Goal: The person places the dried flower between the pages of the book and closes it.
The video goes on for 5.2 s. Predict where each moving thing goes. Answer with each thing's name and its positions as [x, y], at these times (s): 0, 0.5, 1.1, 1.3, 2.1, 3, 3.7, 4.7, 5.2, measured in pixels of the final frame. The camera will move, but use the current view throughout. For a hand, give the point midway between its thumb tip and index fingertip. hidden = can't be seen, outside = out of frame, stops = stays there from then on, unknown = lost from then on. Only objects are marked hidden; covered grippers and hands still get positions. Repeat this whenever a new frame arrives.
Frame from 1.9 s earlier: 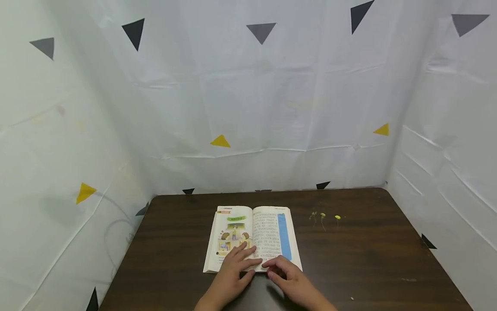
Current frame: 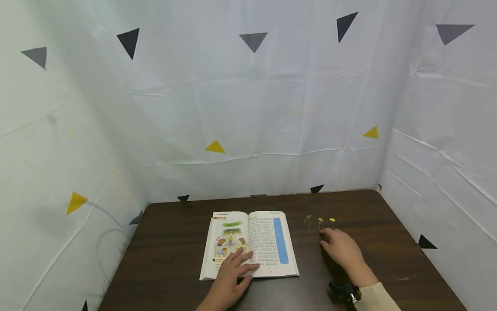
pale yellow dried flower: [320, 222] [321, 223] [317, 223] [321, 220] [327, 221] [297, 222] [258, 232] [250, 236] [250, 236]
left hand: [258, 265] [258, 265] [258, 265] [258, 265] [257, 263] [257, 260] [252, 257] stops
right hand: [319, 234] [321, 235] [322, 236] [321, 231] [323, 232] [294, 236] [256, 244] [257, 242] [281, 252]

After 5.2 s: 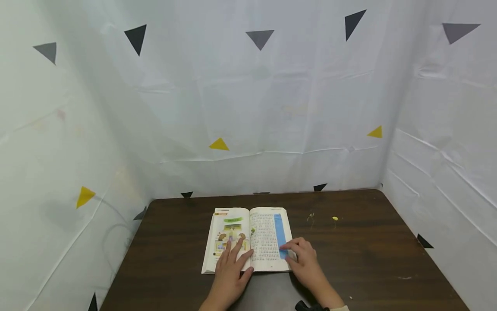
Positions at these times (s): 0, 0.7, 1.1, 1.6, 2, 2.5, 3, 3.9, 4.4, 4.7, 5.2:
right hand: [283, 250] [287, 253] [286, 253] [287, 248] [286, 242] [276, 247] [261, 266] [275, 257] [274, 258] [274, 259] [280, 265]

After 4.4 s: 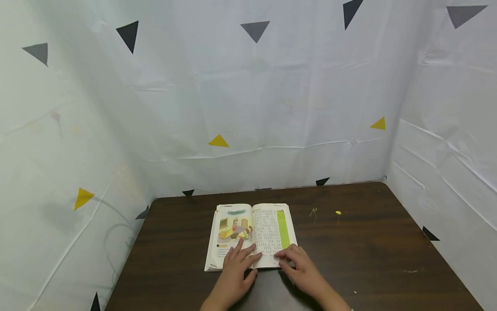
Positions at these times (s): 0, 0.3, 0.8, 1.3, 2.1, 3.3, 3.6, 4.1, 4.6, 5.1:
right hand: [278, 254] [277, 255] [284, 262] [315, 254] [331, 231] [340, 223] [341, 223] [342, 223] [340, 225] [345, 221]

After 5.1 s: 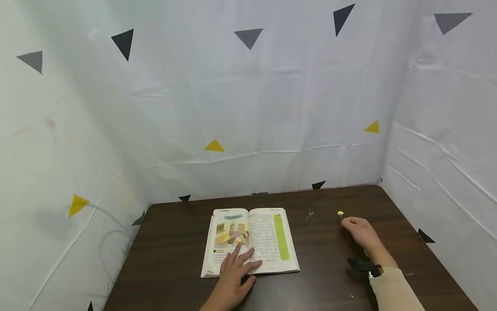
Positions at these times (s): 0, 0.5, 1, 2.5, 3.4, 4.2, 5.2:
bright yellow dried flower: [341, 214] [345, 212] [303, 212] hidden hidden hidden hidden
left hand: [260, 264] [260, 264] [260, 264] [261, 264] [261, 263] [260, 263] [254, 252]
right hand: [341, 224] [340, 218] [300, 219] [265, 232] [288, 253] [287, 248] [264, 265]

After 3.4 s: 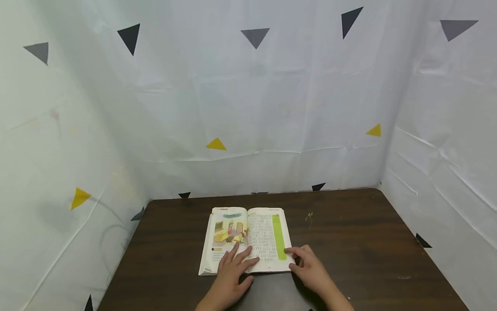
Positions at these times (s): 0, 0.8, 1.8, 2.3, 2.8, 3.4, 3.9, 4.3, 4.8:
left hand: [259, 262] [258, 262] [252, 252] [238, 249] [231, 244] [254, 261] stops
right hand: [286, 253] [285, 248] [262, 265] [262, 266] [261, 267] [262, 268] [283, 253] [305, 234] [307, 232]

